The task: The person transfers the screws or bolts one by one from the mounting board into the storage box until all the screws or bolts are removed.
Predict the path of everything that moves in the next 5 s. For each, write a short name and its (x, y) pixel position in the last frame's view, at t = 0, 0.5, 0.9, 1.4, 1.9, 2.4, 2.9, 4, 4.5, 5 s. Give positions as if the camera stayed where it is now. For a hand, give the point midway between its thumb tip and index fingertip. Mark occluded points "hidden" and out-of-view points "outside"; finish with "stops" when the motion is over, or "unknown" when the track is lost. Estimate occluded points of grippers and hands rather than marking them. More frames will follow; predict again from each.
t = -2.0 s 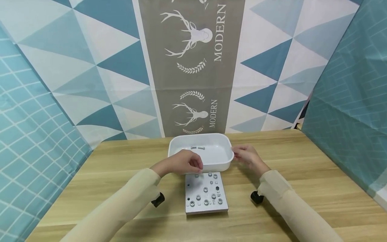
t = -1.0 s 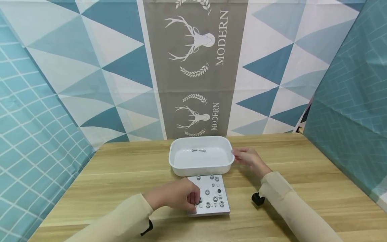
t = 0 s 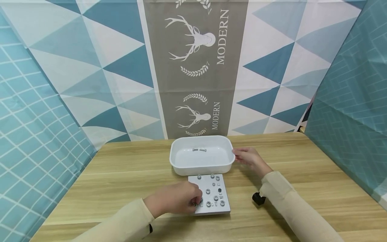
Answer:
silver socket head bolt: (195, 204) (195, 205) (195, 205) (194, 205) (194, 205) (194, 204) (194, 204) (194, 202) (192, 198) (192, 193)
left hand: (191, 208) (192, 209) (191, 209) (190, 209) (190, 209) (190, 207) (189, 207) (189, 203) (187, 200) (187, 194)

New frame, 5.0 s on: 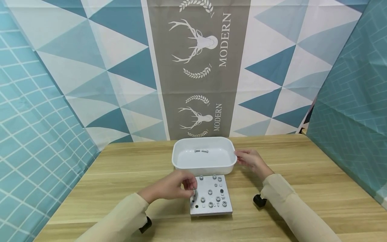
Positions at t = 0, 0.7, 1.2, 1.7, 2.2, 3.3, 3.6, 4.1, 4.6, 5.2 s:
silver socket head bolt: (194, 193) (193, 187) (191, 180) (189, 173) (190, 166) (194, 154) (194, 152) (193, 145) (196, 141) (199, 140)
left hand: (189, 194) (189, 188) (186, 181) (184, 173) (185, 166) (189, 153) (190, 150) (188, 143) (192, 139) (195, 138)

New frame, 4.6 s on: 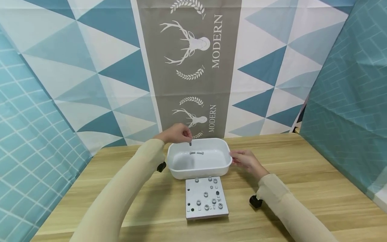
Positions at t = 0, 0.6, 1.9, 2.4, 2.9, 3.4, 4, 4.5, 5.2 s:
silver socket head bolt: (190, 143) (194, 142) (192, 154) stops
left hand: (187, 141) (190, 140) (191, 151) (189, 157) (195, 167) (200, 189) (200, 207) (203, 210) (205, 208)

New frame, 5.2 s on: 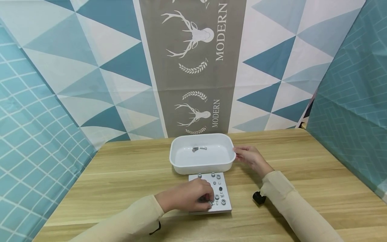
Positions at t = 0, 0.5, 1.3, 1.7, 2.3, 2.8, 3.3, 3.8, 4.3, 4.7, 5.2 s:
silver socket head bolt: (210, 203) (210, 203) (209, 202) (209, 201) (207, 194) (202, 183) (196, 172) (193, 165) (191, 158) (190, 152) (192, 148)
left hand: (207, 205) (206, 207) (205, 206) (205, 204) (202, 195) (197, 183) (191, 172) (187, 164) (186, 157) (186, 150) (188, 144)

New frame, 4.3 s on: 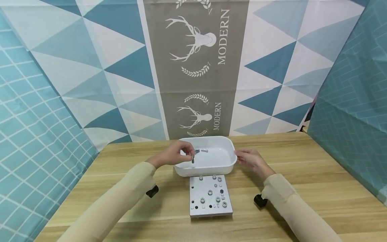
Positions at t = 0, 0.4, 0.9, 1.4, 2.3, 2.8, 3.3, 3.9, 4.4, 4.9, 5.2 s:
silver socket head bolt: (193, 159) (192, 153) (194, 149) (193, 147) (193, 152) (194, 155) stops
left hand: (188, 158) (188, 152) (190, 146) (189, 144) (189, 149) (189, 147) (191, 152) (197, 165) (210, 179) (222, 199) (224, 209)

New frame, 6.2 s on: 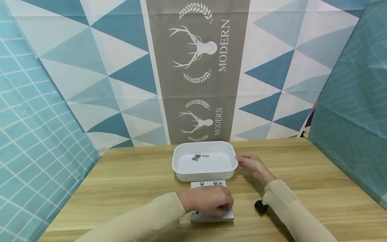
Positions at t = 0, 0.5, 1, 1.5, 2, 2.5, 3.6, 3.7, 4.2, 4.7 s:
silver socket head bolt: (226, 208) (226, 207) (224, 202) (216, 194) (208, 183) (203, 173) (199, 158) (199, 156) (200, 150) (201, 148)
left hand: (224, 213) (224, 211) (222, 207) (214, 197) (206, 185) (199, 174) (194, 157) (194, 155) (195, 149) (197, 146)

